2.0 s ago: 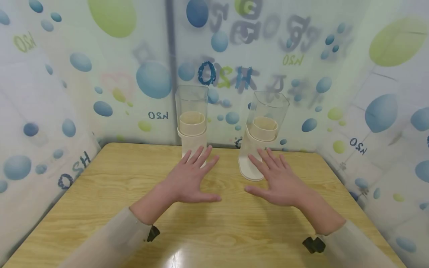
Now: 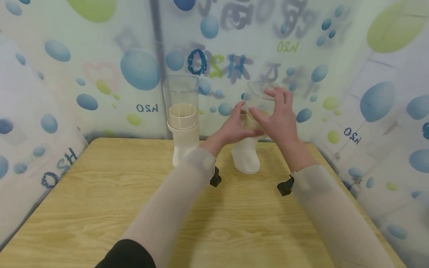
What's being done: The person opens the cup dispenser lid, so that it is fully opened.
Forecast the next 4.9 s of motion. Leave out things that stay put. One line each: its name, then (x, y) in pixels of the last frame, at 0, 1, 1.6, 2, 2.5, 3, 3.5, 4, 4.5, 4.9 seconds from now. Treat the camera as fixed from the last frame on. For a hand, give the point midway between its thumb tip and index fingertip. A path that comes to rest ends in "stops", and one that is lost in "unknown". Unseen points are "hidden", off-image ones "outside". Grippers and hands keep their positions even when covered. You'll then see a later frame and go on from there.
clear plastic dispenser lid: (261, 106) (261, 108) (261, 108) (259, 108) (259, 109) (262, 108) (263, 109) (260, 108) (266, 106) (275, 98)
right hand: (256, 100) (260, 99) (262, 92) (255, 95) (255, 95) (258, 94) (259, 94) (256, 94) (264, 89) (278, 81)

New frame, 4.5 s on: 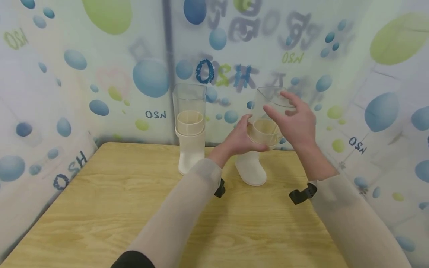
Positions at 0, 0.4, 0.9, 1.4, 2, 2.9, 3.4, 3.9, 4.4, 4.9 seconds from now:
clear plastic dispenser lid: (271, 115) (281, 107) (302, 107) (320, 123) (313, 151) (303, 157) (302, 155) stops
left hand: (256, 130) (254, 128) (253, 129) (253, 131) (253, 131) (252, 129) (251, 129) (251, 129) (247, 128) (234, 146)
right hand: (270, 98) (283, 91) (307, 94) (322, 108) (312, 136) (301, 146) (300, 145) (300, 145) (305, 144) (305, 153)

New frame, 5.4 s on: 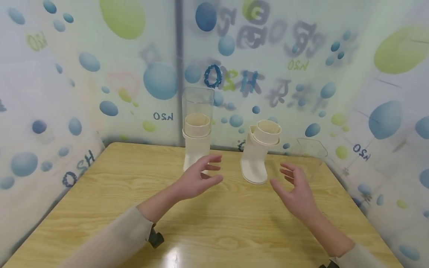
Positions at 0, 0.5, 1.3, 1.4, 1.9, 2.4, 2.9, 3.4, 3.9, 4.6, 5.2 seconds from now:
left hand: (218, 166) (191, 159) (182, 123) (184, 120) (191, 117) (192, 125) (196, 130) stops
right hand: (272, 172) (241, 166) (205, 112) (202, 108) (194, 110) (196, 111) (201, 113) (200, 109) (198, 106) stops

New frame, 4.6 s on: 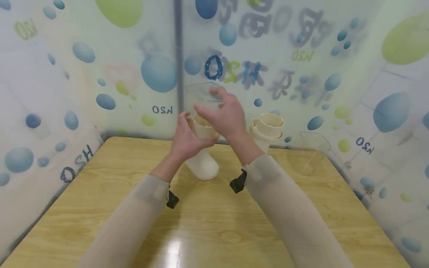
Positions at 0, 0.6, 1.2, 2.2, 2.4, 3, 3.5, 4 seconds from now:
clear plastic dispenser lid: (203, 109) (206, 109) (208, 109) (230, 95) (240, 102) (264, 118) (290, 145) (318, 179)
right hand: (199, 97) (200, 96) (203, 96) (230, 87) (245, 91) (269, 111) (287, 138) (317, 165)

